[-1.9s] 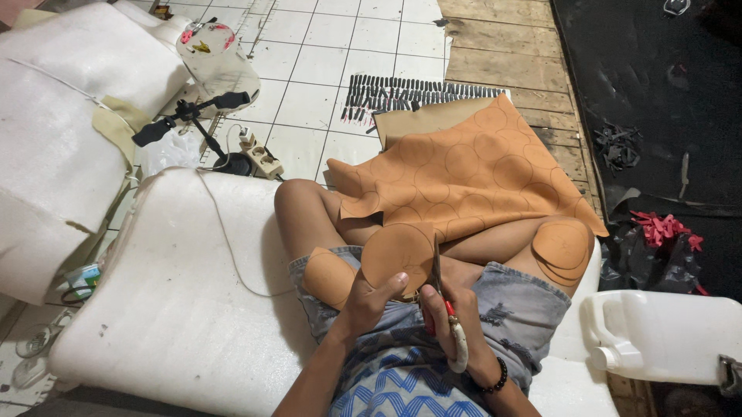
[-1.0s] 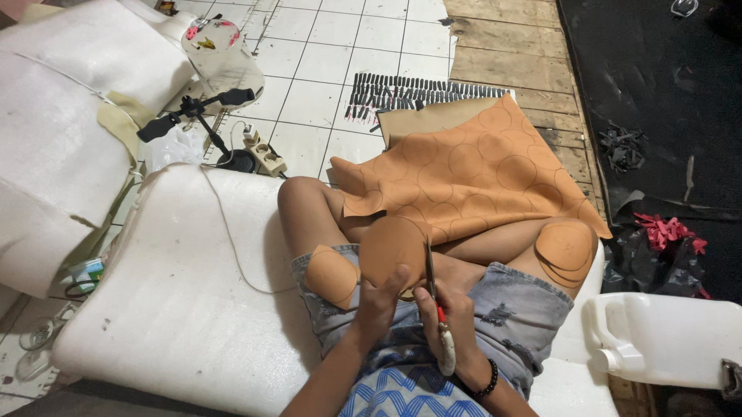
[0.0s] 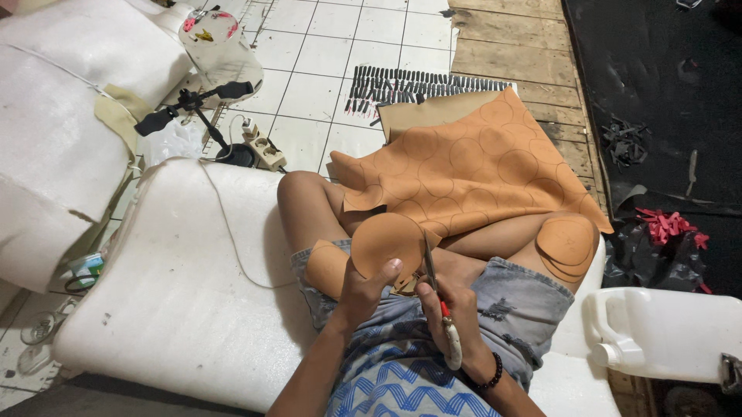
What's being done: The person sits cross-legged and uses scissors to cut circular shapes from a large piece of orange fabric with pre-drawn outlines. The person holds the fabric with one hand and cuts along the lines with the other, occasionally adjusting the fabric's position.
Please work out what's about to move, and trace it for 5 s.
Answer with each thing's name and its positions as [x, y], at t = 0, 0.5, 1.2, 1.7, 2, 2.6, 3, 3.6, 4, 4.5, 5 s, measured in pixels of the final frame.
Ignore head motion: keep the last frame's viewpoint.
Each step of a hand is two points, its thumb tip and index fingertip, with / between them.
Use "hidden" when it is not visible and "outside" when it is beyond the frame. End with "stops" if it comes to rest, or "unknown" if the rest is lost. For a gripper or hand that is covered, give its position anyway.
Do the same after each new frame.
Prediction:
red-handled scissors: [441, 301] [441, 301] [441, 303] [443, 301] [442, 301] [438, 304] [452, 295] [601, 275] [587, 291] [570, 292] [449, 271]
orange fabric circle: [386, 246] [394, 248] [391, 248] [395, 252] [392, 251] [384, 249] [388, 256] [558, 250] stops
orange fabric piece with drawn circle: [327, 269] [327, 269] [327, 269] [327, 269] [327, 269] [327, 269] [327, 269] [327, 269] [327, 269] [323, 278] [398, 259]
left hand: [399, 267]/[396, 250] [414, 269]/[417, 260] [407, 271]/[406, 248] [410, 277]/[412, 256] [406, 274]/[407, 253] [396, 275]/[394, 254] [395, 283]/[398, 263] [391, 257]/[399, 233] [338, 260]/[329, 238] [318, 261]/[314, 250] [387, 241]/[377, 233]
right hand: [424, 289]/[422, 304] [423, 291]/[414, 298] [425, 289]/[422, 306] [427, 290]/[426, 308] [427, 289]/[428, 308] [422, 293]/[423, 307] [438, 281]/[421, 286] [590, 271]/[593, 285] [600, 284]/[601, 270] [567, 264]/[575, 264] [428, 277]/[425, 276]

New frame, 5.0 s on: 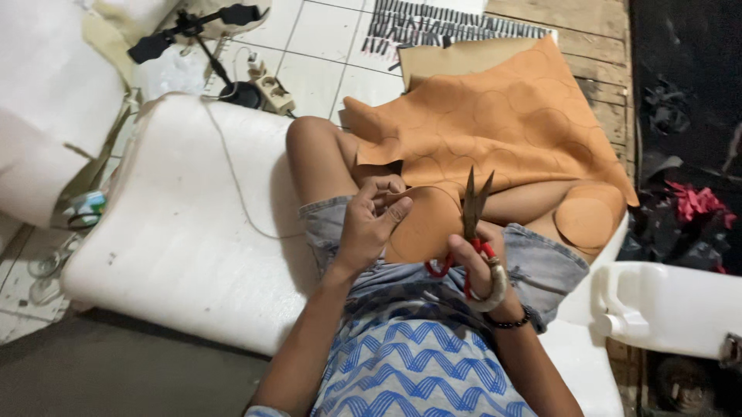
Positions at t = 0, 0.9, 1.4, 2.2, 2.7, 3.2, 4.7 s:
red-handled scissors: [473, 241] [473, 267] [470, 271] [467, 264] [472, 261] [469, 263] [466, 269]
orange fabric piece with drawn circle: [422, 225] [427, 222] [423, 224] [422, 201] [432, 205] [422, 203] [412, 216]
left hand: [410, 204]/[400, 195] [420, 210]/[422, 207] [415, 214]/[418, 208] [423, 215]/[426, 208] [439, 222]/[435, 225] [430, 219]/[428, 217] [426, 226]/[420, 232]
right hand: [450, 245]/[446, 243] [449, 263]/[456, 279] [450, 263]/[453, 273] [447, 256]/[442, 257] [450, 251]/[449, 271] [450, 253]/[445, 257] [446, 261]/[445, 264]

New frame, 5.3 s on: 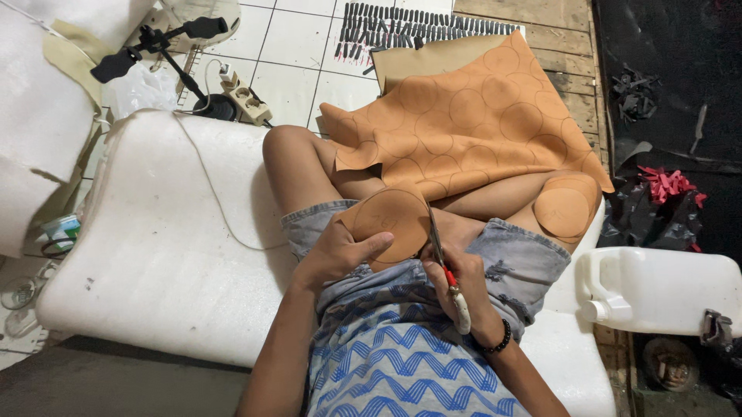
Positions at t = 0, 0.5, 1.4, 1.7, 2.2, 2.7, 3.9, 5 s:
red-handled scissors: [446, 272] [441, 272] [442, 265] [437, 268] [478, 246] [465, 246] [496, 228] [450, 258]
orange fabric piece with drawn circle: [386, 226] [380, 220] [393, 186] [412, 242] [407, 229] [410, 226] [428, 219] [564, 212]
left hand: [401, 238]/[386, 250] [386, 237]/[378, 238] [372, 213]/[383, 186] [378, 183]/[403, 196] [401, 235]/[387, 212] [401, 225]/[397, 221] [397, 224]/[402, 193] [396, 220]/[383, 198]
right hand: [426, 264]/[423, 268] [421, 265]/[420, 268] [423, 254]/[422, 259] [419, 258]/[419, 260] [462, 236]/[454, 236] [447, 237]/[444, 245] [466, 223]/[462, 205] [425, 253]/[416, 249]

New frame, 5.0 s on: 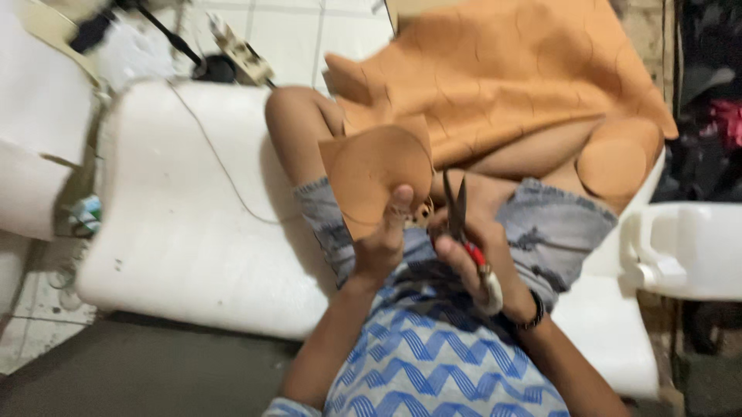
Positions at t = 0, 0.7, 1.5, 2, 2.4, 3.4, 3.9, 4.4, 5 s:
orange fabric piece with drawn circle: [377, 174] [405, 195] [401, 192] [394, 185] [404, 190] [405, 186] [401, 185] [392, 185] [393, 189]
left hand: [405, 201]/[389, 174] [422, 201]/[427, 202] [425, 210]/[420, 204] [414, 209]/[412, 192] [423, 217]/[422, 200] [428, 215]/[431, 193] [422, 217]/[425, 195] [413, 216]/[413, 193] [412, 222]/[412, 190]
right hand: [438, 241]/[429, 234] [448, 233]/[456, 254] [451, 238]/[441, 238] [448, 240]/[439, 244] [450, 240]/[433, 221] [444, 236]/[441, 240] stops

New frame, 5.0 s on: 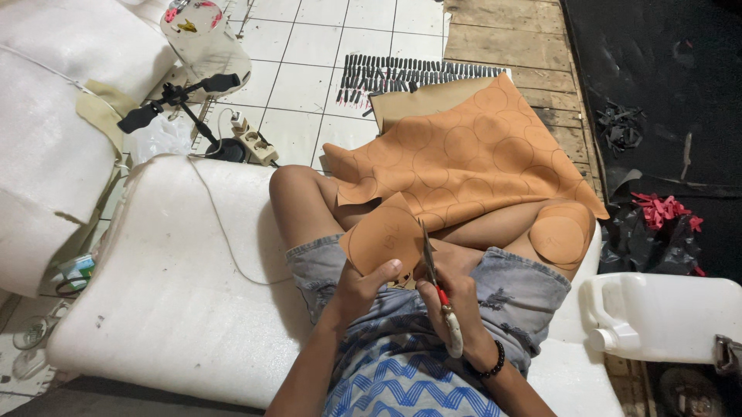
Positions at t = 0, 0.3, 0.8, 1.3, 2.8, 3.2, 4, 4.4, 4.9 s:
left hand: [398, 267]/[398, 241] [393, 266]/[392, 242] [383, 266]/[380, 237] [383, 273]/[389, 245] [403, 258]/[403, 251] [398, 256]/[393, 240] [397, 263]/[398, 250] [400, 253]/[395, 242] [404, 259]/[402, 242]

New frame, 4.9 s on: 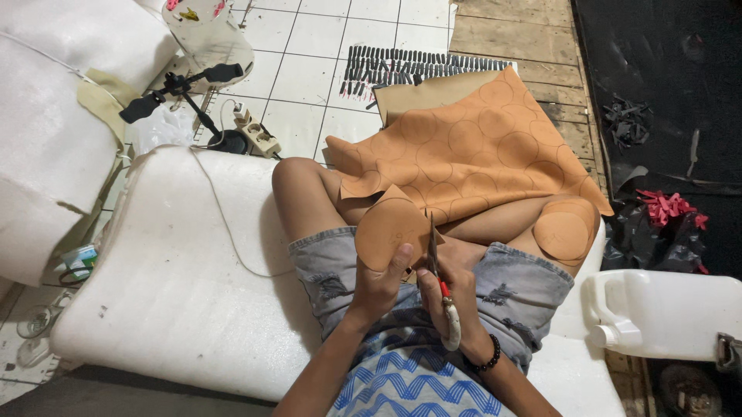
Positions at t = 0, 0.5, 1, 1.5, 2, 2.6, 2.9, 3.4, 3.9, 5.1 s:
red-handled scissors: [441, 283] [439, 285] [450, 272] [452, 268] [443, 280] [444, 281] [444, 281] [440, 284] [434, 286] [439, 284]
right hand: [424, 275]/[428, 294] [425, 276]/[419, 282] [437, 260]/[422, 259] [442, 254]/[430, 253] [422, 266]/[421, 297] [421, 268]/[422, 293] [426, 270]/[424, 286] [423, 270]/[416, 281] [416, 275]/[411, 279] [423, 272]/[425, 290]

